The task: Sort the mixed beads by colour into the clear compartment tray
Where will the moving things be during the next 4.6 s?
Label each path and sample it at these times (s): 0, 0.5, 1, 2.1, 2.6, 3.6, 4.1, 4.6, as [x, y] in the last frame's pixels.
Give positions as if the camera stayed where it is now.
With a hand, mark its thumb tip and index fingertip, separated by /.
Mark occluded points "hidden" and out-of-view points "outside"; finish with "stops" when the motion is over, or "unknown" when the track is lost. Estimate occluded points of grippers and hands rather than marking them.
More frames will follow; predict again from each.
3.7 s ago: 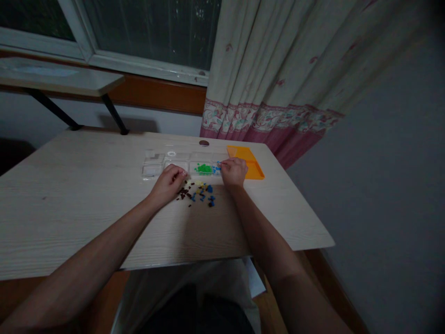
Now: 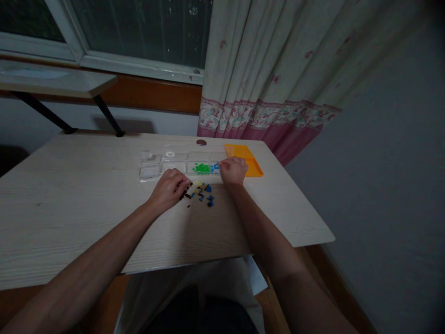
small blue bead: hidden hidden hidden [187, 177] [207, 164] hidden hidden hidden
left hand: [189, 182]/[188, 185] [194, 197]/[192, 191] [192, 195]/[190, 193] [186, 175]/[186, 182] [189, 180]/[190, 182] [193, 194]/[193, 193] [187, 178]/[187, 181] [187, 176]/[187, 181]
right hand: [222, 162]/[221, 164] [220, 163]/[219, 164] [219, 162]/[217, 162] [189, 180]/[187, 179] [209, 165]/[206, 166] [220, 162]/[219, 163] [193, 180]/[191, 176] [190, 180]/[188, 178]

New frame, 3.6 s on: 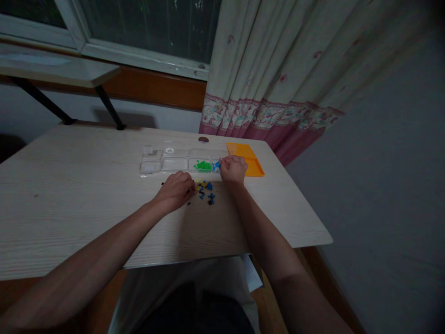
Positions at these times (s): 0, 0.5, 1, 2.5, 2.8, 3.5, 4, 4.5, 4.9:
small blue bead: hidden hidden hidden hidden hidden [189, 175] [220, 163] hidden hidden
left hand: [193, 192]/[193, 191] [188, 175]/[189, 178] [189, 173]/[188, 178] [200, 199]/[201, 197] [196, 190]/[195, 191] [190, 175]/[188, 181] [191, 178]/[193, 179] [199, 197]/[204, 191] [200, 197]/[201, 195]
right hand: [222, 160]/[221, 162] [195, 177]/[192, 173] [192, 177]/[190, 175] [219, 159]/[218, 161] [210, 163]/[208, 165] [191, 178]/[190, 177] [223, 160]/[221, 162] [220, 160]/[219, 160] [219, 159]/[217, 160]

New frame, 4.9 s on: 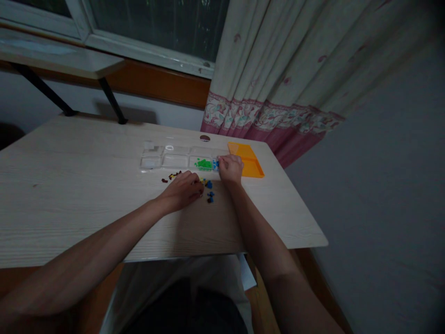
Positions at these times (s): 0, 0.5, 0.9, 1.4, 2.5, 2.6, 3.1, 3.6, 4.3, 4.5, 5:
small blue bead: hidden hidden hidden hidden hidden hidden hidden hidden [197, 182] [195, 175] [189, 172]
left hand: [199, 194]/[200, 192] [203, 193]/[200, 191] [210, 208]/[208, 200] [203, 192]/[199, 191] [189, 168]/[189, 174] [189, 169]/[190, 174] [193, 175]/[193, 175] [196, 188]/[201, 186] [195, 183]/[194, 183] [192, 174]/[190, 176] [191, 169]/[187, 178]
right hand: [220, 157]/[218, 159] [212, 159]/[210, 160] [212, 158]/[211, 160] [212, 158]/[210, 160] [215, 158]/[213, 160] [224, 156]/[222, 158] [223, 159]/[221, 160] [221, 158]/[220, 159] [220, 158]/[218, 159] [209, 162]/[207, 163] [191, 175]/[190, 176]

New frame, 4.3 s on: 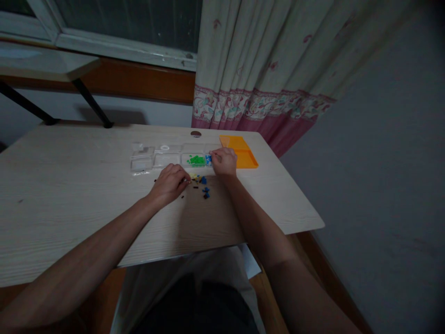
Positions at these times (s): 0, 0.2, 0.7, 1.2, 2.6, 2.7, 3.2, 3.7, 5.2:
small blue bead: [191, 180] [187, 173] [181, 170] [214, 156] hidden hidden hidden hidden hidden
left hand: [188, 181]/[188, 181] [185, 172]/[183, 174] [183, 167]/[180, 177] [181, 166]/[185, 172] [193, 188]/[192, 187] [193, 188]/[192, 188] [194, 189]/[196, 186] [192, 186]/[192, 186] [187, 172]/[189, 174]
right hand: [212, 153]/[210, 154] [201, 158]/[199, 159] [183, 173]/[183, 174] [213, 155]/[212, 157] [212, 154]/[210, 155] [212, 154]/[211, 155] [211, 154]/[209, 155] [210, 154]/[209, 155] [215, 153]/[213, 154]

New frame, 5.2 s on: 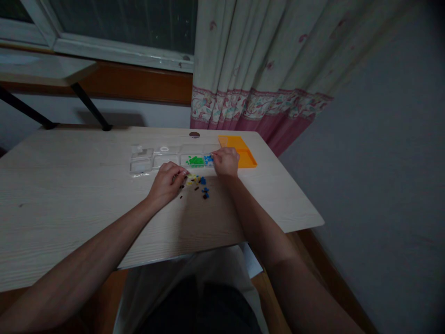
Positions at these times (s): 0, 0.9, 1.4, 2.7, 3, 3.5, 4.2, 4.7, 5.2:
small blue bead: hidden hidden hidden [181, 168] [196, 158] [211, 154] hidden hidden hidden
small blue bead: hidden hidden hidden hidden hidden hidden [196, 191] [193, 189] [190, 178]
left hand: [186, 172]/[188, 174] [192, 186]/[198, 181] [194, 186]/[195, 185] [182, 167]/[181, 163] [183, 167]/[183, 164] [192, 185]/[200, 178] [198, 194]/[202, 188] [197, 193]/[196, 189] [190, 176]/[186, 179]
right hand: [214, 153]/[212, 155] [211, 153]/[209, 155] [212, 152]/[210, 155] [182, 173]/[182, 173] [197, 159]/[196, 160] [214, 154]/[212, 154] [212, 154]/[210, 154] [212, 153]/[210, 154] [203, 157]/[202, 156]

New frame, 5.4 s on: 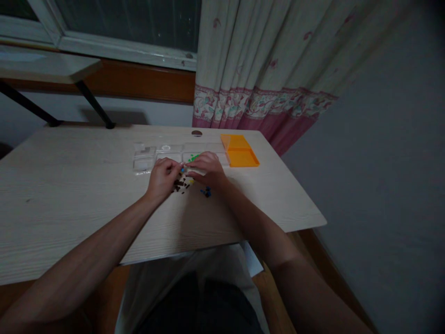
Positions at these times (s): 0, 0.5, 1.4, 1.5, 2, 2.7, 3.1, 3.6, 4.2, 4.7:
small blue bead: [184, 170] [184, 171] [215, 154] hidden hidden hidden hidden hidden hidden hidden
small blue bead: hidden hidden hidden hidden hidden [191, 173] [184, 166] [185, 167] [216, 152] hidden
left hand: [182, 164]/[180, 171] [184, 165]/[181, 173] [185, 166]/[189, 171] [188, 169]/[191, 172] [199, 193]/[204, 188] [190, 172]/[189, 175] [185, 167]/[180, 162] [185, 167]/[183, 163] [190, 175]/[194, 170] [200, 196]/[206, 191]
right hand: [186, 174]/[186, 166] [185, 173]/[184, 170] [216, 152]/[215, 154] [216, 151]/[215, 154] [215, 151]/[214, 154] [203, 156]/[201, 157] [185, 173]/[183, 170] [189, 166]/[187, 167] [217, 149]/[215, 154] [215, 148]/[213, 154]

